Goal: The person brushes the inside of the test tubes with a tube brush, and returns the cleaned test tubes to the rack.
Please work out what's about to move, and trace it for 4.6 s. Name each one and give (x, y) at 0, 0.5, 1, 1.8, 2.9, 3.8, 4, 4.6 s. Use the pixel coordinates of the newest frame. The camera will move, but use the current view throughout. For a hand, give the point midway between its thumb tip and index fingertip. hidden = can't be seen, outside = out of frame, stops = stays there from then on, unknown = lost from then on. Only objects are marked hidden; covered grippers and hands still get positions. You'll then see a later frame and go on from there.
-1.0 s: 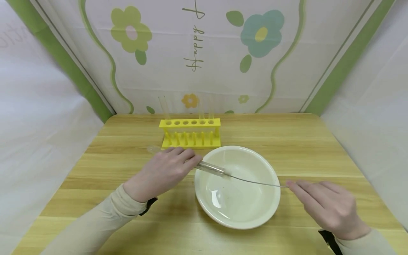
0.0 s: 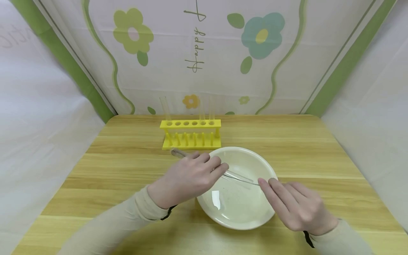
wire tube brush: (227, 175) (221, 171) (215, 169) (221, 170) (240, 174) (243, 173) (241, 171) (238, 174)
clear glass test tube: (210, 166) (207, 167) (203, 163) (196, 160) (191, 157) (189, 158) (184, 158) (183, 161)
left hand: (215, 166) (213, 165) (208, 160) (203, 159) (198, 156) (194, 156) (192, 158) (192, 160)
right hand: (271, 184) (267, 177) (257, 184) (269, 191) (289, 196) (292, 193) (293, 188) (297, 187)

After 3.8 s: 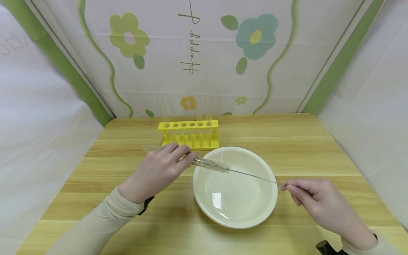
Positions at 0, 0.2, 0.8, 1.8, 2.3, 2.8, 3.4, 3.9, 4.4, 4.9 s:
wire tube brush: (240, 172) (237, 170) (234, 173) (216, 170) (213, 169) (222, 172) (233, 174) (240, 175) stops
clear glass test tube: (186, 159) (181, 159) (180, 162) (199, 166) (194, 164) (189, 161) (184, 158) (182, 157) stops
left hand: (191, 156) (188, 158) (188, 161) (207, 163) (201, 161) (197, 160) (192, 156) stops
right hand: (287, 190) (287, 185) (290, 184) (254, 185) (260, 192) (272, 195) (282, 195) (291, 196) (293, 197) (293, 185)

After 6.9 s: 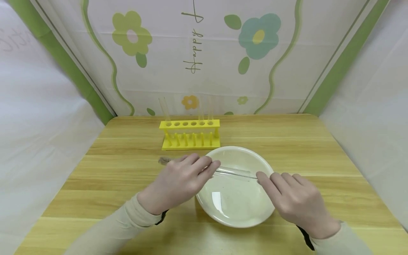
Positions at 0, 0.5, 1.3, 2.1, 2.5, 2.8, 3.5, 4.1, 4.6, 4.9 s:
wire tube brush: (217, 171) (216, 172) (234, 169) (241, 168) (245, 170) (250, 169) (274, 173) (274, 179) (271, 180) (270, 179)
clear glass test tube: (204, 167) (203, 170) (188, 160) (185, 158) (183, 156) (179, 156) (169, 153) (189, 141) (177, 101) (182, 105)
left hand: (213, 165) (211, 169) (196, 158) (192, 158) (188, 156) (183, 156) (180, 156) (199, 144) (181, 97) (184, 100)
right hand: (269, 176) (273, 177) (289, 176) (300, 180) (303, 182) (307, 182) (337, 182) (337, 186) (330, 187) (328, 187)

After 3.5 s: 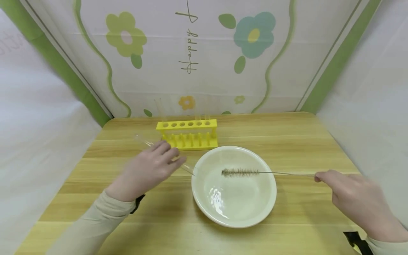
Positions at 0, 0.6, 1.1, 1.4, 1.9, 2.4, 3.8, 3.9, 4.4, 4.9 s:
wire tube brush: (270, 172) (271, 178) (268, 179) (267, 179) (261, 175) (253, 175) (253, 172) (252, 169) (260, 165) (260, 162)
clear glass test tube: (164, 154) (184, 142) (172, 101) (177, 106) (181, 119) stops
clear glass test tube: (198, 120) (198, 120) (198, 120) (198, 120) (198, 120) (198, 120) (196, 114) (194, 107) (183, 119) (170, 156)
left hand: (175, 157) (195, 144) (176, 97) (180, 100) (182, 114) (179, 116) (199, 104) (199, 99) (199, 117) (184, 160)
right hand: (334, 180) (334, 184) (327, 185) (325, 185) (313, 182) (299, 183) (295, 181) (297, 181) (306, 179) (312, 177)

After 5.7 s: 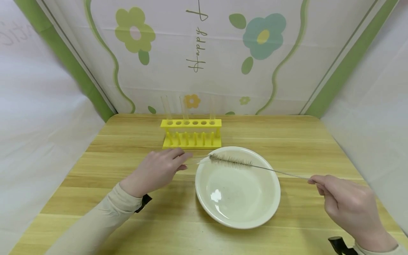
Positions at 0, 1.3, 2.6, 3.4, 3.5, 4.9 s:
wire tube brush: (261, 168) (247, 173) (220, 166) (212, 163) (211, 163) (229, 164)
clear glass test tube: (177, 158) (183, 162) (206, 163) (198, 162) (198, 162) (190, 156)
left hand: (188, 162) (191, 162) (213, 162) (208, 163) (207, 162) (203, 157)
right hand: (322, 185) (313, 187) (263, 174) (255, 170) (251, 172) (280, 182)

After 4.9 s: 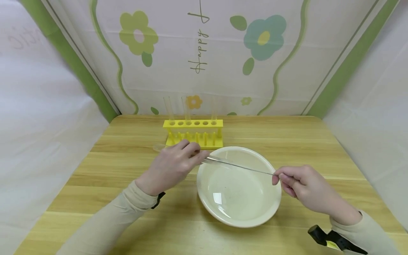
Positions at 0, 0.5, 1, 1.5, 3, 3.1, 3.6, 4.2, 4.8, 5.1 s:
wire tube brush: (229, 164) (237, 166) (240, 168) (240, 171) (222, 175) (221, 174) (218, 172) (216, 168) (218, 164) (223, 164)
clear glass test tube: (191, 155) (189, 155) (190, 156) (188, 161) (197, 164) (198, 165) (204, 165) (203, 164) (201, 160) (198, 158)
left hand: (204, 156) (201, 154) (199, 154) (198, 162) (209, 164) (209, 163) (212, 162) (213, 161) (212, 158) (209, 158)
right hand: (280, 181) (288, 184) (292, 186) (293, 179) (270, 182) (270, 181) (259, 179) (252, 180) (262, 181) (271, 183)

